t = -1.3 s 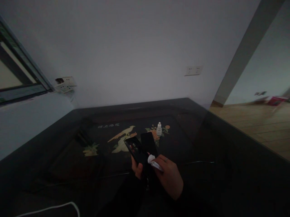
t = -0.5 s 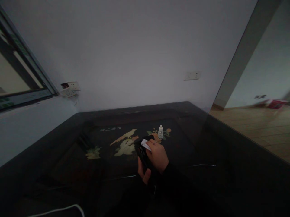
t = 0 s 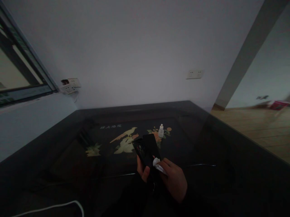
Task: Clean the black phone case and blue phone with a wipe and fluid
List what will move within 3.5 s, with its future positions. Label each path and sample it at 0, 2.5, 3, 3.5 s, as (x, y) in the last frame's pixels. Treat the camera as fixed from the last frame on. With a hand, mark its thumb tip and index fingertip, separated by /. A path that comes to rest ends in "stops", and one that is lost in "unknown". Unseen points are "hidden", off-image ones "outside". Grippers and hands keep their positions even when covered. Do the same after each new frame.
black phone case: (145, 156) hidden (151, 158) (154, 162)
white wipe: (158, 165) (159, 147) (167, 150) (166, 151)
right hand: (160, 169)/(155, 167) (161, 149)/(156, 147) (163, 147)/(162, 147) (162, 150)/(160, 150)

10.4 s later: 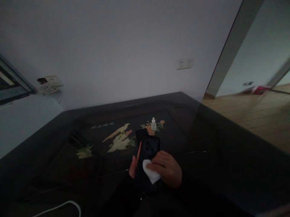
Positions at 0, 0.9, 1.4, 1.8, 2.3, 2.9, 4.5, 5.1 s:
white wipe: (151, 171) (149, 155) (143, 184) (145, 184) (150, 157) (161, 143) (148, 149) (151, 144)
left hand: (133, 155)/(144, 144) (135, 153)/(144, 147) (138, 159)/(146, 156) (133, 156)/(141, 146) (138, 152)/(145, 147) (135, 154)/(140, 145) (139, 163)/(143, 144) (140, 163)/(137, 144)
right hand: (151, 167)/(148, 167) (152, 158)/(144, 156) (142, 179)/(138, 179) (144, 181)/(141, 184) (152, 158)/(146, 158) (156, 145)/(156, 147) (148, 148)/(145, 148) (154, 145)/(150, 145)

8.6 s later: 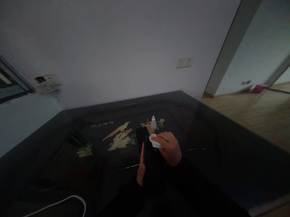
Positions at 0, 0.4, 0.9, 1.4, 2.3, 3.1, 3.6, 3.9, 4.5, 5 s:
black phone case: (154, 163) (151, 163) (152, 164) (153, 164) (154, 165) (147, 157) (142, 151) (142, 160) (143, 161) (144, 160)
white wipe: (155, 142) (151, 152) (150, 152) (153, 145) (157, 141) (170, 134) (159, 142) (152, 149) (144, 135) (146, 135)
right hand: (157, 142)/(151, 140) (154, 149)/(149, 148) (152, 150)/(146, 149) (155, 147)/(149, 145) (158, 143)/(152, 141) (164, 134)/(164, 133) (154, 141)/(154, 141) (148, 151)/(148, 150) (145, 138)/(140, 137) (146, 135)/(141, 136)

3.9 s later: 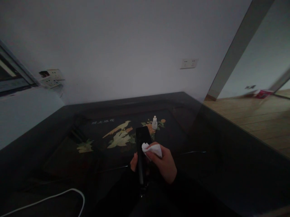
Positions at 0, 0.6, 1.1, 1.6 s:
white wipe: (152, 150) (145, 135) (147, 135) (147, 133)
right hand: (148, 151)/(148, 150) (145, 138)/(141, 137) (147, 135)/(141, 136) (149, 135)/(142, 135)

